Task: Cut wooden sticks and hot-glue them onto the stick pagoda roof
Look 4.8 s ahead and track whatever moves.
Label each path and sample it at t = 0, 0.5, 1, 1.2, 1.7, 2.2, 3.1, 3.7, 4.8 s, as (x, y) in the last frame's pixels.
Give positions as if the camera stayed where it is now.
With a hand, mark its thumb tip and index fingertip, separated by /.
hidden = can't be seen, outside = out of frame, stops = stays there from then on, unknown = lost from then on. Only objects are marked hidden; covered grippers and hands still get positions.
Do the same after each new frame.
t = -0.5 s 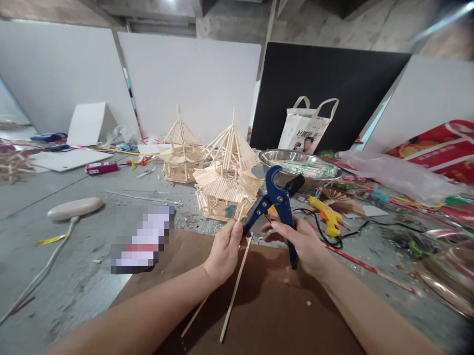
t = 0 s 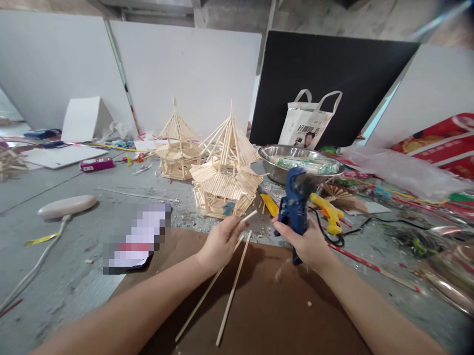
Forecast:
short wooden stick: (246, 219) (246, 226) (248, 227) (247, 227) (241, 224) (239, 221) (230, 205) (210, 156) (222, 153)
blue cutting pliers: (295, 207) (264, 229) (265, 231) (264, 231) (263, 230) (261, 228) (267, 224) stops
left hand: (245, 224)/(248, 229) (243, 226)/(238, 239) (244, 229)/(240, 243) (244, 229)/(238, 244) (243, 227)/(238, 242) (242, 224)/(239, 239) (231, 209)/(233, 205) (213, 158)/(213, 167) (220, 154)/(224, 164)
right hand: (276, 223)/(274, 214) (270, 243)/(264, 219) (271, 244)/(264, 222) (272, 245)/(264, 223) (271, 243)/(265, 227) (272, 241)/(266, 226) (269, 235)/(273, 211) (268, 234)/(270, 211) (269, 234)/(269, 210)

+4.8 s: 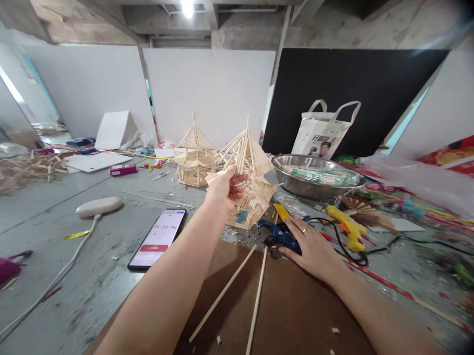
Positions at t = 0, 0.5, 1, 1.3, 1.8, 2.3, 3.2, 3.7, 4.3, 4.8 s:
short wooden stick: (238, 164) (238, 164) (237, 163) (237, 163) (238, 162) (239, 162) (231, 164) (221, 165) stops
yellow hot glue gun: (349, 226) (349, 226) (349, 226) (349, 226) (349, 226) (349, 226) (344, 224) (329, 200) (292, 146) (257, 153)
left hand: (237, 165)/(240, 174) (234, 165)/(236, 172) (236, 163)/(235, 172) (237, 164)/(235, 174) (236, 163)/(237, 172) (236, 166)/(239, 173) (231, 167)/(234, 177) (223, 169)/(230, 182) (221, 173)/(227, 178) (223, 173)/(229, 179)
right hand: (283, 246)/(284, 221) (283, 246)/(284, 221) (282, 246)/(285, 222) (282, 246)/(285, 222) (283, 246)/(285, 222) (283, 247)/(285, 221) (335, 214)/(348, 224) unknown

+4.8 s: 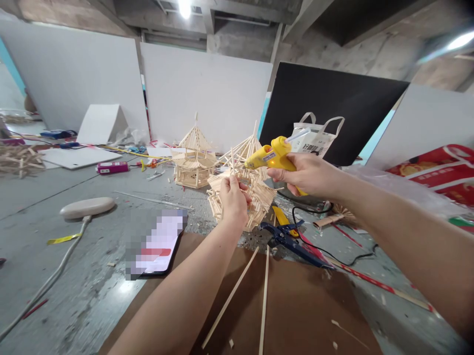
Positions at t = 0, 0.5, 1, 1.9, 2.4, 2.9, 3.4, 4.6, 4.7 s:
short wooden stick: (233, 165) (233, 165) (233, 165) (236, 165) (238, 164) (243, 165) stops
yellow hot glue gun: (274, 159) (273, 159) (274, 159) (277, 154) (277, 145) (282, 139) (290, 138) (280, 135) (280, 135)
right hand: (268, 172)/(273, 176) (268, 173)/(274, 177) (269, 172)/(272, 174) (271, 169)/(274, 172) (270, 159)/(281, 165) (272, 152)/(278, 157) (281, 150)/(284, 154) (271, 149)/(275, 151) (271, 149)/(275, 151)

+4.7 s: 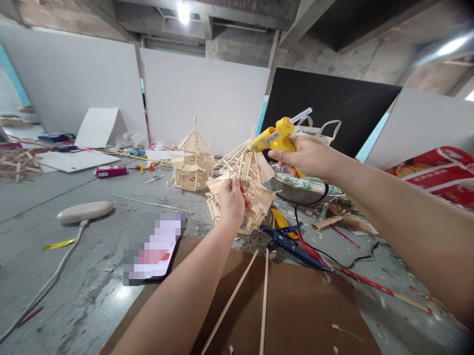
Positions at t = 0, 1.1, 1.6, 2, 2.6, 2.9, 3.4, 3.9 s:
yellow hot glue gun: (277, 139) (287, 144) (283, 144) (282, 145) (282, 144) (282, 143) (281, 145) (285, 146)
right hand: (269, 153)/(272, 154) (278, 157)/(283, 162) (273, 155)/(277, 160) stops

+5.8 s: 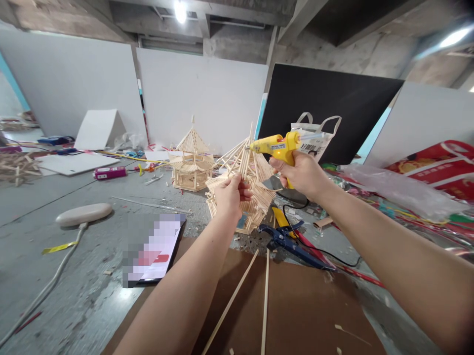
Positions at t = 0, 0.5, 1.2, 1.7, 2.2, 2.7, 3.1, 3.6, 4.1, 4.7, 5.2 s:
yellow hot glue gun: (281, 147) (279, 148) (275, 147) (273, 143) (272, 140) (273, 143) (269, 146) (297, 128) (283, 139) (276, 141) (276, 142)
left hand: (241, 173)/(243, 181) (241, 173)/(243, 181) (240, 173)/(243, 181) (241, 173)/(243, 181) (242, 173)/(243, 181) (241, 173)/(243, 181) (240, 174)/(243, 180) (234, 173)/(243, 183) (238, 150)/(234, 151) (248, 157)/(241, 156) (247, 159)/(238, 158)
right hand: (271, 160)/(276, 165) (268, 161)/(274, 167) (265, 161)/(272, 165) (264, 158)/(270, 162) (263, 156)/(268, 161) (263, 157)/(269, 160) (262, 158)/(269, 162) (288, 135)/(283, 139) (278, 136)/(274, 142) (273, 140)/(266, 145) (273, 140)/(266, 145)

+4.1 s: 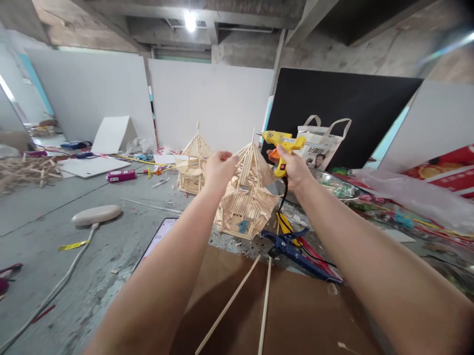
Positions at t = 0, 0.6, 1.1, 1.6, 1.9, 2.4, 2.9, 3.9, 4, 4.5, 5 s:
yellow hot glue gun: (284, 146) (277, 148) (277, 149) (278, 149) (278, 149) (291, 152) (284, 155) (302, 158) (302, 158) (299, 158) (291, 157)
left hand: (238, 158)/(234, 158) (249, 163)/(242, 163) (249, 165)/(240, 164) unknown
right hand: (278, 144)/(275, 149) (274, 147)/(268, 152) (273, 148)/(267, 152) (274, 147)/(268, 152) (275, 147)/(268, 151) (289, 151)/(279, 154) (281, 158)/(272, 159) (297, 161)/(286, 163) (298, 162)/(287, 165) (296, 162)/(285, 164) (288, 160)/(279, 162)

